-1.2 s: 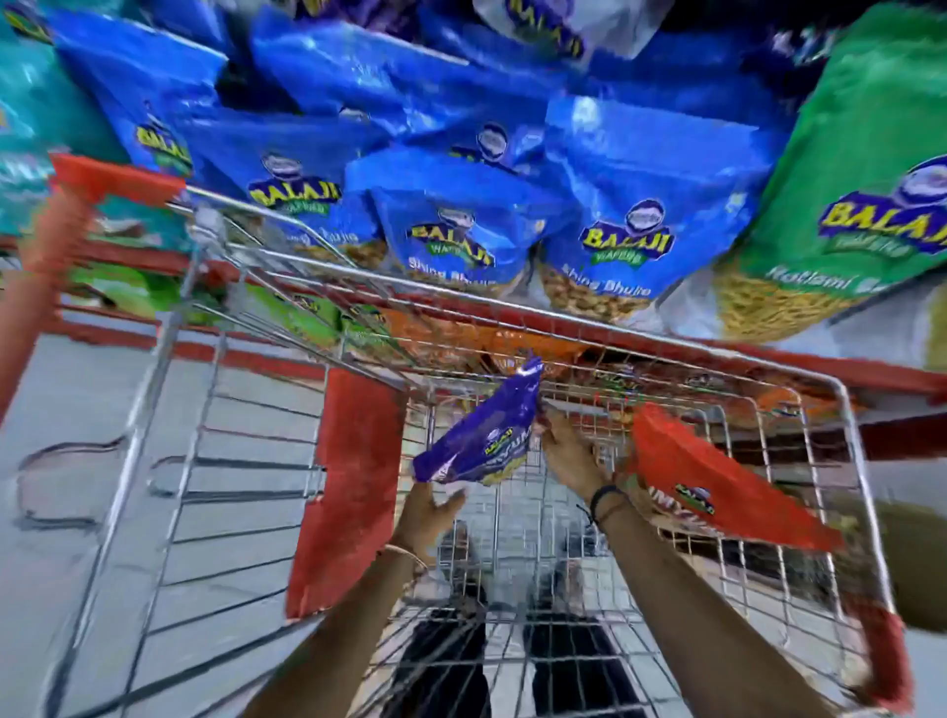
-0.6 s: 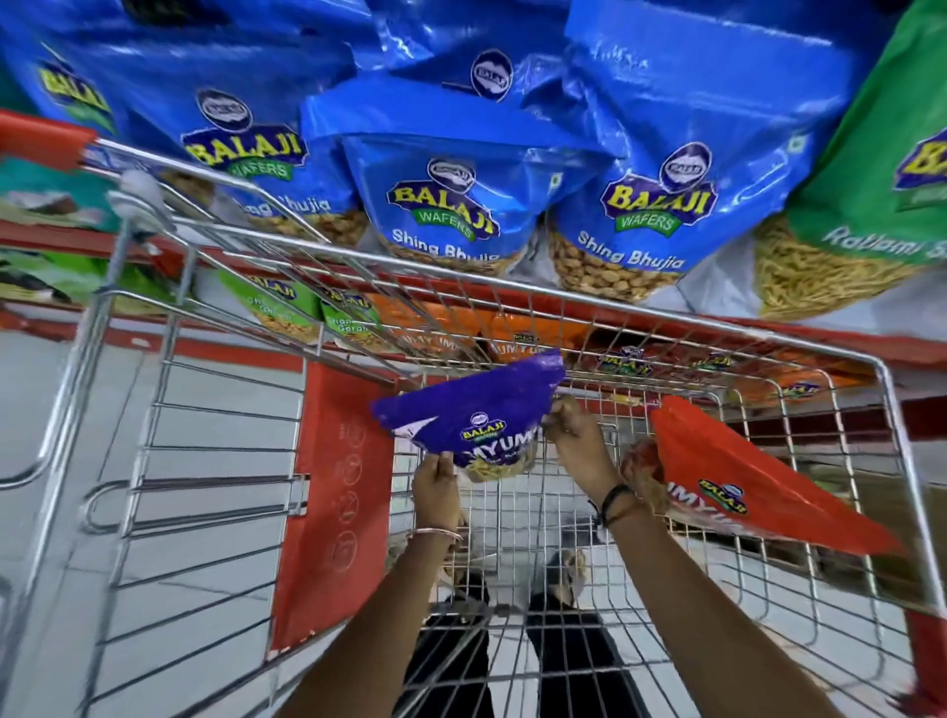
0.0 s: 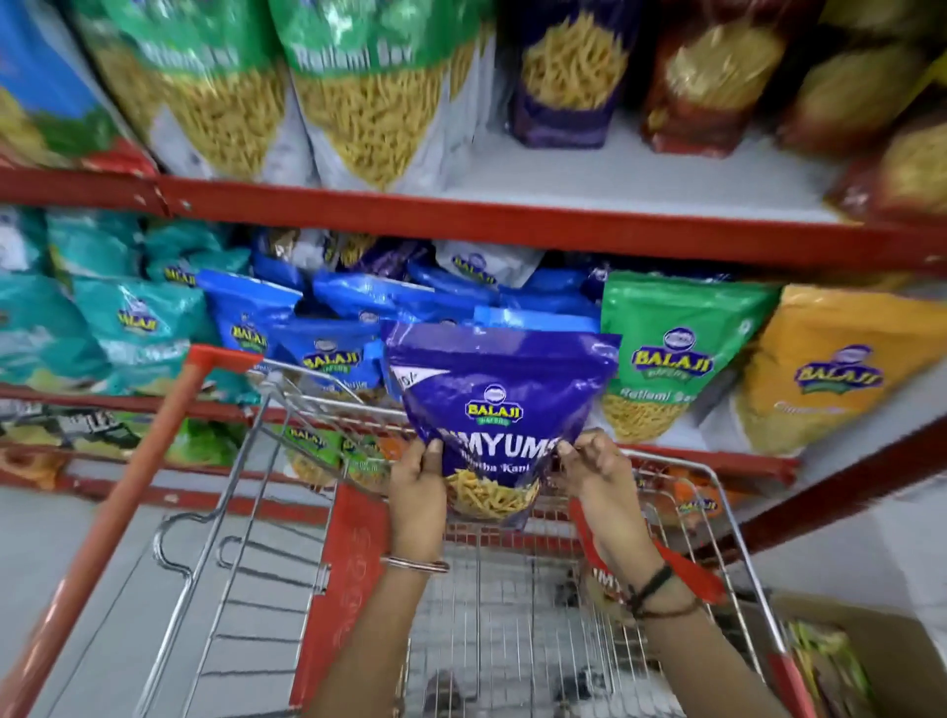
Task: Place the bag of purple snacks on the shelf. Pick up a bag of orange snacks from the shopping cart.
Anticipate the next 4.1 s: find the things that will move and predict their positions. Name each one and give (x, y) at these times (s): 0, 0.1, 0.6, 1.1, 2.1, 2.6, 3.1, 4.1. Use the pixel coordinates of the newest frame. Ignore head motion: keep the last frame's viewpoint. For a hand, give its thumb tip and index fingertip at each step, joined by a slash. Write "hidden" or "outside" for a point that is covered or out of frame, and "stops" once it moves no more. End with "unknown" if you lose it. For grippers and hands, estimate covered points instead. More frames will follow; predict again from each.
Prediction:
purple Numyums snack bag: (496, 419) (510, 373) (602, 41) (583, 64) (562, 73) (482, 139) stops
orange Numyums snack bag: (651, 570) (651, 570) (651, 570) (651, 570) (651, 570) (651, 570) (636, 564) (631, 524)
left hand: (438, 440)/(453, 446) (444, 400)/(463, 417) (515, 48)/(552, 40) (524, 36)/(544, 38) (485, 101)/(497, 102) (559, 399)/(564, 376) (558, 563)/(565, 516) (574, 529)/(594, 526)
right hand: (559, 443)/(565, 453) (584, 404)/(592, 412) (782, 34)/(810, 41) (676, 43)/(687, 37) (672, 96)/(618, 126) (725, 421)/(685, 411) (659, 624)/(666, 594) (693, 567)/(685, 562)

